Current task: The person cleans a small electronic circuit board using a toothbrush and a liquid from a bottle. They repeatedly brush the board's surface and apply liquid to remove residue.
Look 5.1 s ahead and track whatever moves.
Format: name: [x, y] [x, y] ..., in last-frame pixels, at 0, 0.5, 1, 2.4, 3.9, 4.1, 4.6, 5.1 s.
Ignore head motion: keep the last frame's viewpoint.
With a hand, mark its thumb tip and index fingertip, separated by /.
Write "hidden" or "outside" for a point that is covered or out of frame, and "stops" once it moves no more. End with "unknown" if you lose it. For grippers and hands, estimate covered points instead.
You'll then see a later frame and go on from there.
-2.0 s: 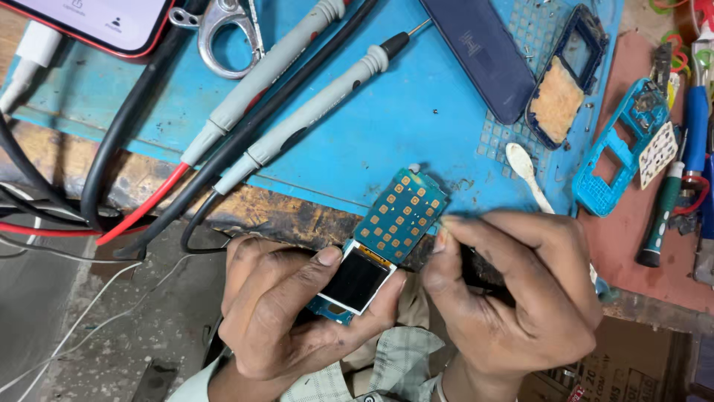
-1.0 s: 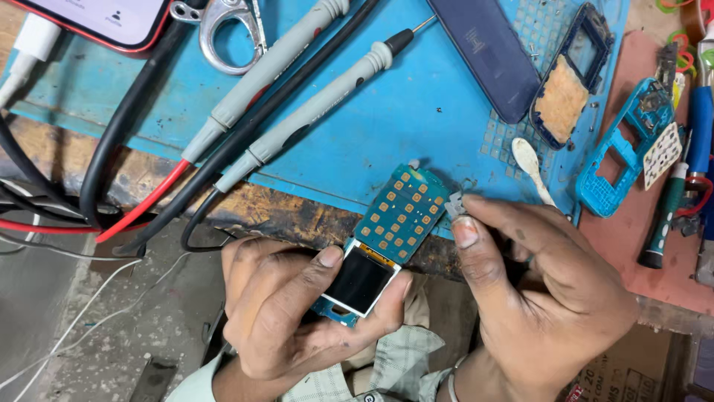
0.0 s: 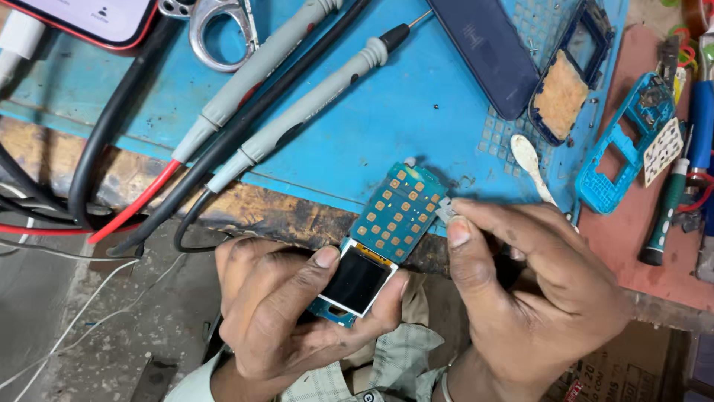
small metal razor blade: [447, 212] [449, 210] [441, 221] [455, 209] [438, 229] [437, 231] [441, 227] [436, 233]
right hand: [454, 223]/[479, 199] [458, 219]/[482, 197] [456, 227]/[475, 203] [463, 217]/[484, 199] [444, 229]/[472, 212] [446, 231]/[471, 212] [452, 230]/[474, 213] [441, 239]/[469, 218]

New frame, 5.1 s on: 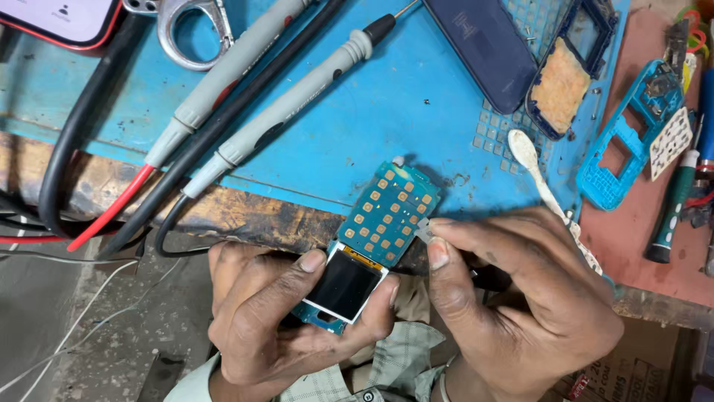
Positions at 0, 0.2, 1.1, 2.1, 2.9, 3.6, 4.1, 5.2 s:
small metal razor blade: [426, 231] [425, 233] [424, 237] [422, 234] [414, 248] [413, 248] [408, 253] [401, 258]
right hand: [431, 237]/[461, 215] [430, 236]/[457, 215] [434, 241]/[458, 216] [431, 236]/[455, 213] [420, 252]/[445, 226] [415, 259]/[443, 229] [413, 260]/[438, 234] [407, 263]/[431, 238]

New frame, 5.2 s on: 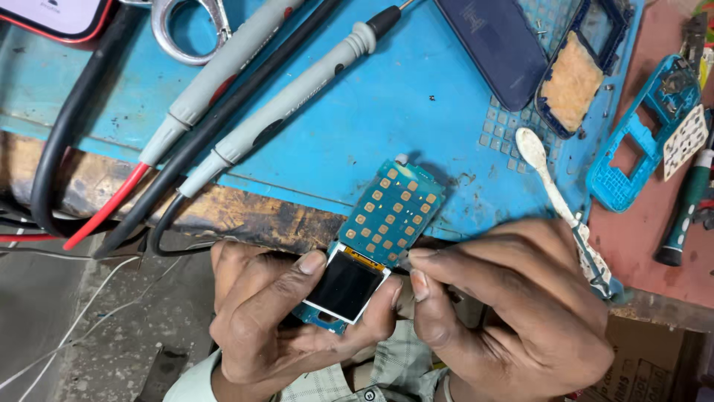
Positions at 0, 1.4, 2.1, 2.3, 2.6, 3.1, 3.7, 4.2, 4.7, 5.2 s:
teal phone circuit board with screen: [370, 248] [375, 248] [376, 247] [374, 248] [373, 248] [372, 247] [372, 248] [372, 255] [367, 275] [368, 278]
small metal razor blade: [405, 261] [417, 264] [445, 232] [456, 219] [455, 212] [453, 218] [438, 231] [456, 228] [455, 246] [439, 259]
left hand: [390, 282]/[307, 261] [394, 292]/[310, 261] [393, 283]/[306, 261] [389, 278]/[304, 261] [389, 280]/[307, 264] [389, 282]/[305, 258] [390, 286]/[304, 260] [388, 301]/[296, 260] [378, 319]/[298, 271] [376, 317]/[300, 271]
right hand: [411, 266]/[437, 241] [426, 270]/[447, 243] [449, 232]/[477, 216] [467, 231]/[494, 214] [463, 221]/[491, 206] [458, 228]/[486, 209] [451, 233]/[477, 222] [457, 240]/[490, 224] [459, 256]/[481, 237] [443, 264]/[470, 242]

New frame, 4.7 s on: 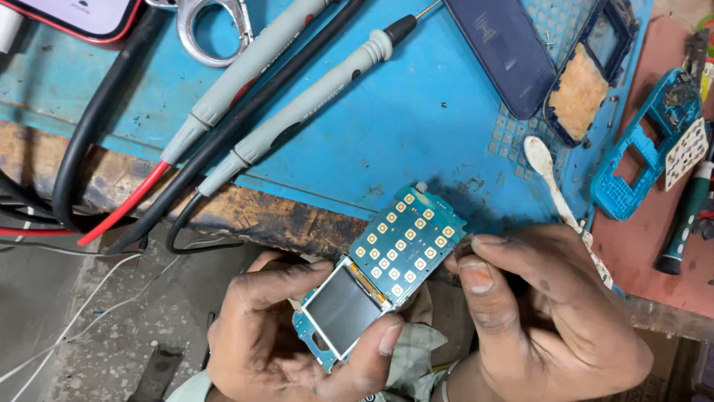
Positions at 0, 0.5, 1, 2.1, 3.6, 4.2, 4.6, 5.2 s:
teal phone circuit board with screen: [377, 277] [377, 280] [378, 279] [377, 279] [386, 255] [389, 273] stops
small metal razor blade: [463, 250] [448, 263] [447, 262] [439, 292] [464, 233] [447, 234] [424, 231] [414, 235]
left hand: [387, 320]/[309, 271] [385, 319]/[311, 271] [385, 318]/[316, 270] [385, 322]/[312, 280] [389, 292]/[326, 265] [404, 304]/[331, 281] [401, 303]/[331, 278] [402, 304]/[337, 280]
right hand: [467, 260]/[489, 242] [451, 268]/[478, 247] [453, 271]/[480, 247] [443, 296]/[476, 268] [465, 246]/[494, 219] [455, 247]/[483, 218] [433, 251]/[461, 220] [413, 261]/[446, 211]

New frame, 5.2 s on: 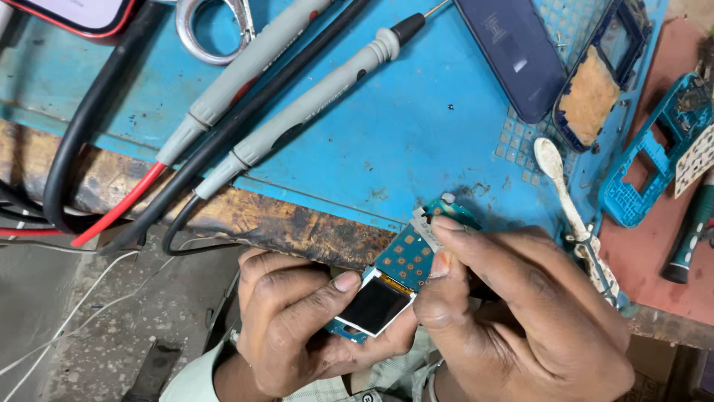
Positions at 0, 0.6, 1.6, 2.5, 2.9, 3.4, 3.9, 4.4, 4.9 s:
small metal razor blade: [426, 231] [420, 231] [417, 237] [415, 238] [416, 237] [413, 238] [406, 245] [392, 253] [384, 255]
left hand: [409, 301]/[348, 276] [410, 297]/[344, 276] [409, 296]/[349, 272] [413, 298]/[350, 276] [413, 298]/[349, 275] [414, 299]/[349, 276] [419, 313]/[344, 280] [419, 309]/[343, 272] [407, 307]/[342, 274]
right hand: [425, 258]/[460, 208] [425, 264]/[455, 219] [427, 259]/[451, 224] [423, 257]/[449, 223] [423, 259]/[447, 223] [420, 256]/[446, 223] [417, 255]/[431, 226] [412, 267]/[419, 241] [405, 268]/[416, 241]

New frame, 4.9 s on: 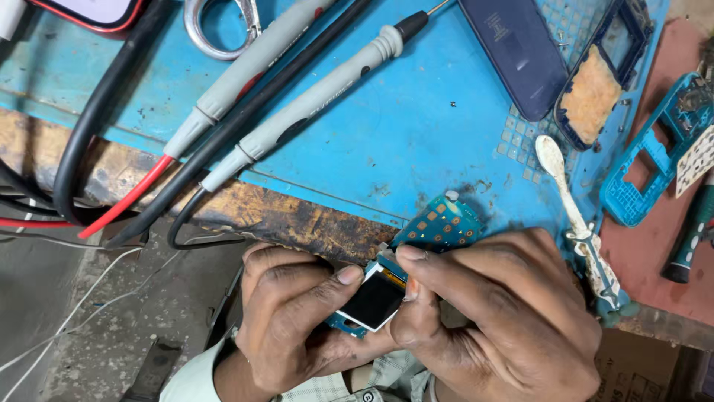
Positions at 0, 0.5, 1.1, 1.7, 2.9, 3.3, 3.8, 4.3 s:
small metal razor blade: [389, 255] [388, 257] [426, 227] [421, 234] [413, 240] [410, 241] [434, 224] [446, 217]
right hand: [409, 268]/[421, 241] [408, 271]/[420, 242] [429, 255]/[449, 213] [426, 256]/[449, 224] [422, 270]/[446, 230] [419, 257]/[441, 223] [426, 252]/[456, 202] [450, 247]/[482, 211]

